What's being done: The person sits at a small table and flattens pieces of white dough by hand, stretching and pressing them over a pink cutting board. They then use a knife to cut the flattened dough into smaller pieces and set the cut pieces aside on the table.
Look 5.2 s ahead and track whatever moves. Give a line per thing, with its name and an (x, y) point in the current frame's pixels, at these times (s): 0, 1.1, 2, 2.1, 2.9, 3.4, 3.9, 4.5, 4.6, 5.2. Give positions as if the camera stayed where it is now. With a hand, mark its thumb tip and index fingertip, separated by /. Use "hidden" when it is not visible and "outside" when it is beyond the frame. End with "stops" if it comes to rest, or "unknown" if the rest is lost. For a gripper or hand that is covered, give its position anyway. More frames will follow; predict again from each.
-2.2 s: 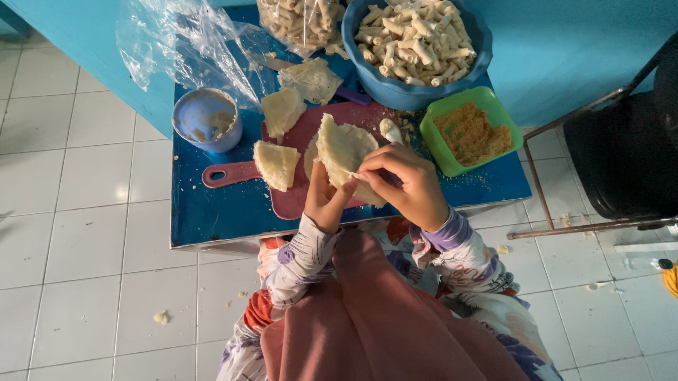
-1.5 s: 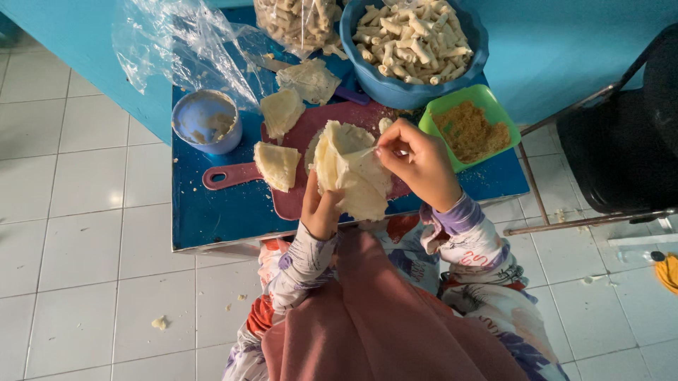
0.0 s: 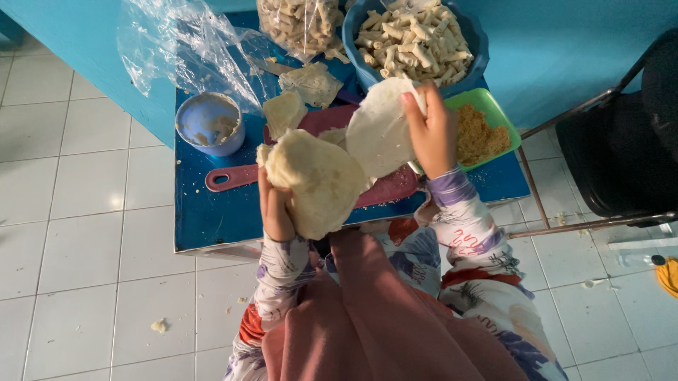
stack of thin dough wrappers: (315, 182) (268, 183) (317, 165) (317, 166) (317, 170) (319, 176) (319, 177) (327, 186) (328, 185) (320, 200)
thin round dough wrapper: (381, 127) (341, 160) (343, 144) stops
thin round dough wrapper: hidden hidden hidden hidden hidden (323, 155) (338, 157) (320, 157) (322, 154) (347, 139)
left hand: (282, 195)/(279, 161) (244, 193)/(234, 158) (332, 197)/(300, 156) (333, 195)/(301, 157) (330, 196)/(295, 160) (326, 194)/(291, 161) (342, 202)/(305, 165) (326, 192)/(315, 170) (326, 194)/(316, 172) (299, 217)/(295, 177)
right hand: (404, 93)/(411, 98) (336, 188)/(342, 177) (346, 191)/(343, 173) (345, 188)/(343, 174) (338, 189)/(347, 164) (355, 165)/(356, 156) (336, 164)/(332, 139) (332, 151)/(338, 142) (332, 139)/(341, 133) (355, 103)/(363, 104)

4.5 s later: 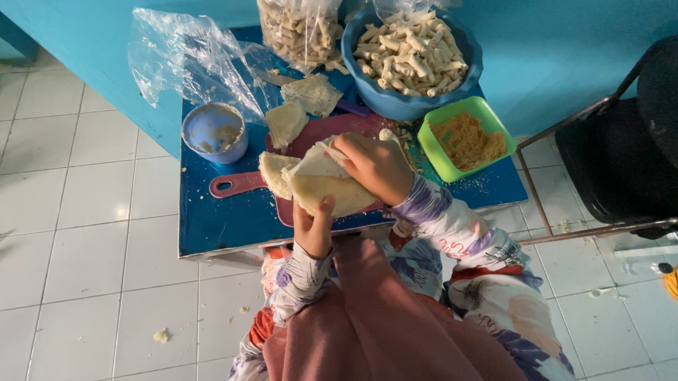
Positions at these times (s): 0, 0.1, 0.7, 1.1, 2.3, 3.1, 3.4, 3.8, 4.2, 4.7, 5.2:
stack of thin dough wrappers: (328, 194) (329, 193) (322, 207) (300, 203) (279, 203) (319, 194) (327, 186) (326, 190) (332, 191) (328, 193) (289, 197)
thin round dough wrapper: (321, 163) (323, 161) (347, 147) (375, 126) (344, 166) (338, 155) stops
thin round dough wrapper: hidden hidden hidden hidden hidden hidden hidden hidden (332, 168) (326, 160) (361, 140)
left hand: (328, 199)/(317, 178) (328, 202)/(318, 180) (301, 224)/(297, 185) (270, 219)/(274, 184) (261, 208)/(259, 178) (312, 195)/(306, 176) (332, 207)/(309, 168) (335, 208)/(314, 175) (337, 208)/(322, 178) (325, 209)/(308, 173) (266, 213)/(267, 195)
right hand: (333, 158)/(338, 149) (333, 147)/(342, 141) (355, 112)/(363, 113) (389, 80)/(393, 86) (326, 189)/(316, 168) (345, 186)/(338, 169) (347, 204)/(342, 186) (348, 186)/(350, 175) (351, 169)/(354, 163) (330, 160)/(338, 150) (375, 101)/(387, 101)

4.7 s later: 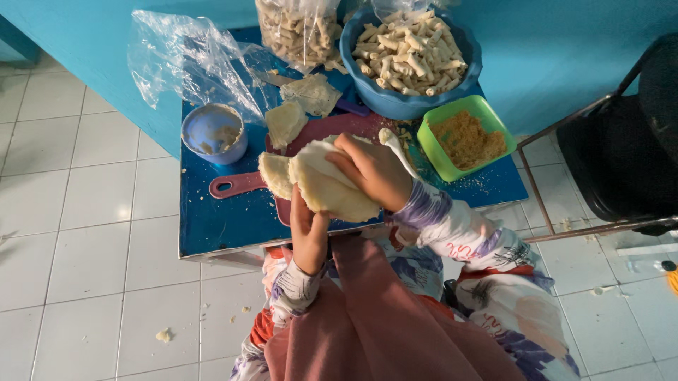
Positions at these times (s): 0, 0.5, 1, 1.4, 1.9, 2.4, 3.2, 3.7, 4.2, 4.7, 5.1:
stack of thin dough wrappers: (328, 193) (289, 196) (264, 201) (279, 200) (287, 201) (304, 196) (321, 192) (319, 194) (321, 197) (335, 203) (334, 201)
thin round dough wrapper: (324, 160) (359, 139) (371, 142) (344, 162) (343, 162) (335, 152) stops
thin round dough wrapper: hidden hidden hidden hidden hidden hidden hidden hidden hidden (340, 179) (319, 173)
left hand: (326, 209)/(308, 173) (266, 212)/(267, 195) (259, 200)/(247, 184) (243, 204)/(245, 171) (252, 205)/(253, 168) (288, 204)/(275, 169) (327, 201)/(307, 178) (315, 204)/(295, 182) (340, 215)/(320, 194) (340, 217)/(326, 193) (341, 214)/(329, 195)
right hand: (329, 159)/(338, 150) (374, 100)/(386, 100) (376, 104)/(379, 110) (329, 187)/(324, 174) (325, 191)/(319, 179) (338, 164)/(330, 155) (342, 185)/(339, 184) (351, 215)/(339, 194) (335, 211)/(338, 191) (355, 174)/(341, 163) (323, 179)/(327, 168)

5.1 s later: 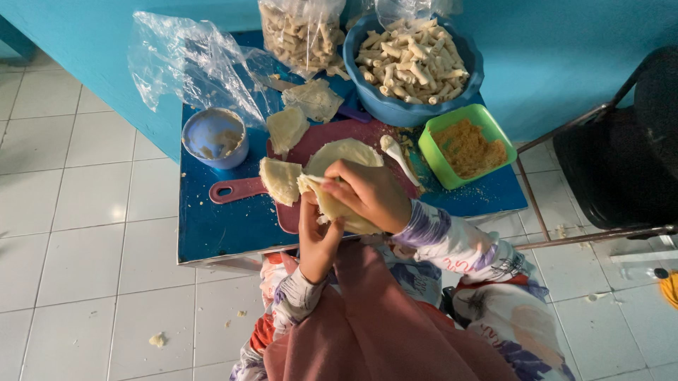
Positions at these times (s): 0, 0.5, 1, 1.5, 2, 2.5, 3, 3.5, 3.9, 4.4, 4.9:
stack of thin dough wrappers: (334, 206) (265, 220) (279, 213) (292, 212) (301, 206) (318, 192) (316, 193) (322, 199) (314, 189) (329, 207) (258, 218)
thin round dough wrapper: (321, 181) (391, 116) (372, 116) (346, 169) (344, 169) (339, 157) stops
thin round dough wrapper: hidden hidden hidden hidden hidden hidden hidden (333, 180) (326, 183) (349, 173) (380, 135)
left hand: (341, 220)/(329, 201) (234, 225)/(230, 184) (250, 220)/(246, 187) (269, 218)/(268, 191) (287, 211)/(278, 190) (326, 207)/(307, 184) (332, 206)/(306, 185) (322, 207)/(301, 189) (338, 212)/(323, 193) (306, 216)/(303, 193) (220, 224)/(231, 216)
right hand: (324, 186)/(328, 174) (395, 100)/(401, 104) (374, 102)/(378, 104) (315, 189)/(326, 183) (320, 185)/(326, 182) (337, 211)/(335, 190) (338, 221)/(344, 197) (350, 170)/(353, 166) (314, 211)/(326, 171) (345, 147)/(358, 144) (376, 120)/(385, 120)

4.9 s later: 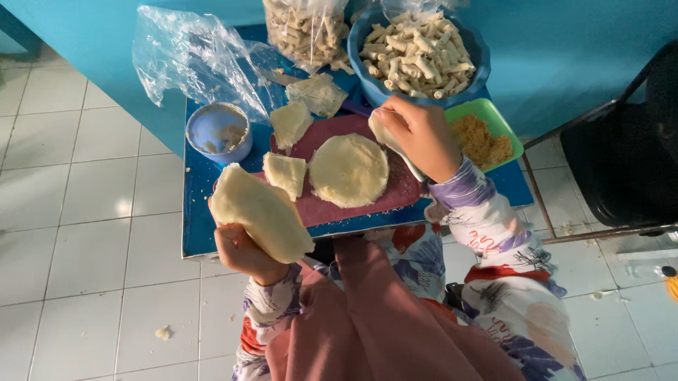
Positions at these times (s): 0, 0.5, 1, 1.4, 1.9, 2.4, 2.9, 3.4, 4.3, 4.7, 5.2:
stack of thin dough wrappers: (262, 213) (279, 212) (287, 211) (318, 195) (318, 189) (325, 196) (325, 199) (331, 199) (272, 209) (285, 207) (298, 201)
thin round dough wrapper: (385, 130) (359, 127) (350, 164) (341, 151) (341, 151) (341, 151) (341, 151) (341, 151) (341, 151) hidden hidden
thin round dough wrapper: hidden hidden hidden hidden hidden hidden (333, 181) (328, 169) (384, 138) (347, 163) (347, 163)
left hand: (224, 219)/(235, 211) (247, 217)/(241, 180) (258, 217)/(251, 184) (302, 195)/(287, 180) (322, 201)/(302, 182) (329, 202)/(303, 182) (328, 200)/(305, 177) (325, 204)/(307, 182) (246, 213)/(239, 179) (262, 211)/(253, 177) (284, 204)/(271, 176)
right hand: (380, 115)/(390, 115) (340, 146)/(349, 140) (318, 183)/(330, 177) (339, 186)/(334, 171) (343, 202)/(340, 187) (344, 195)/(344, 193) (348, 173)/(347, 174) (328, 170)/(340, 161) (389, 93)/(399, 109) (329, 186)/(336, 173) (332, 197)/(340, 188)

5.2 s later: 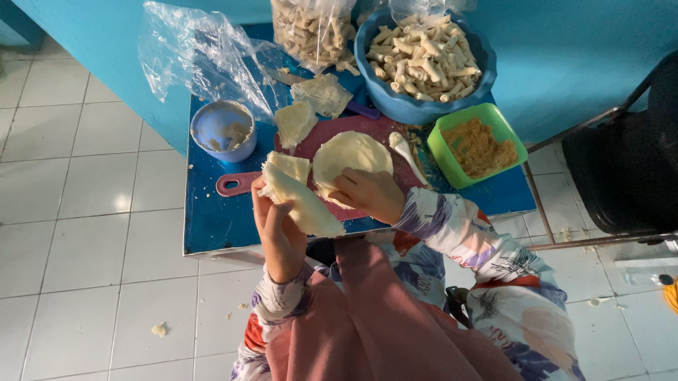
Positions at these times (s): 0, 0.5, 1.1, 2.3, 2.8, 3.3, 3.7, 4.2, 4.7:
stack of thin dough wrappers: (300, 201) (326, 193) (332, 194) (317, 208) (274, 212) (282, 210) (291, 213) (323, 198) (320, 192)
thin round dough wrapper: hidden hidden (347, 176) (367, 159) (385, 157) (354, 164) (352, 163) (349, 155) (349, 155)
left hand: (286, 203)/(273, 175) (318, 200)/(306, 179) (324, 201)/(313, 185) (285, 215)/(294, 187) (251, 218)/(255, 195) (257, 212)/(267, 177) (271, 212)/(273, 175) (307, 194)/(306, 184) (331, 206)/(318, 188)
right hand: (334, 197)/(342, 189) (341, 210)/(340, 184) (362, 169)/(360, 158) (382, 121)/(388, 117) (387, 111)/(386, 117) (326, 176)/(333, 168) (320, 176)/(327, 171) (341, 206)/(337, 186) (344, 217)/(343, 195)

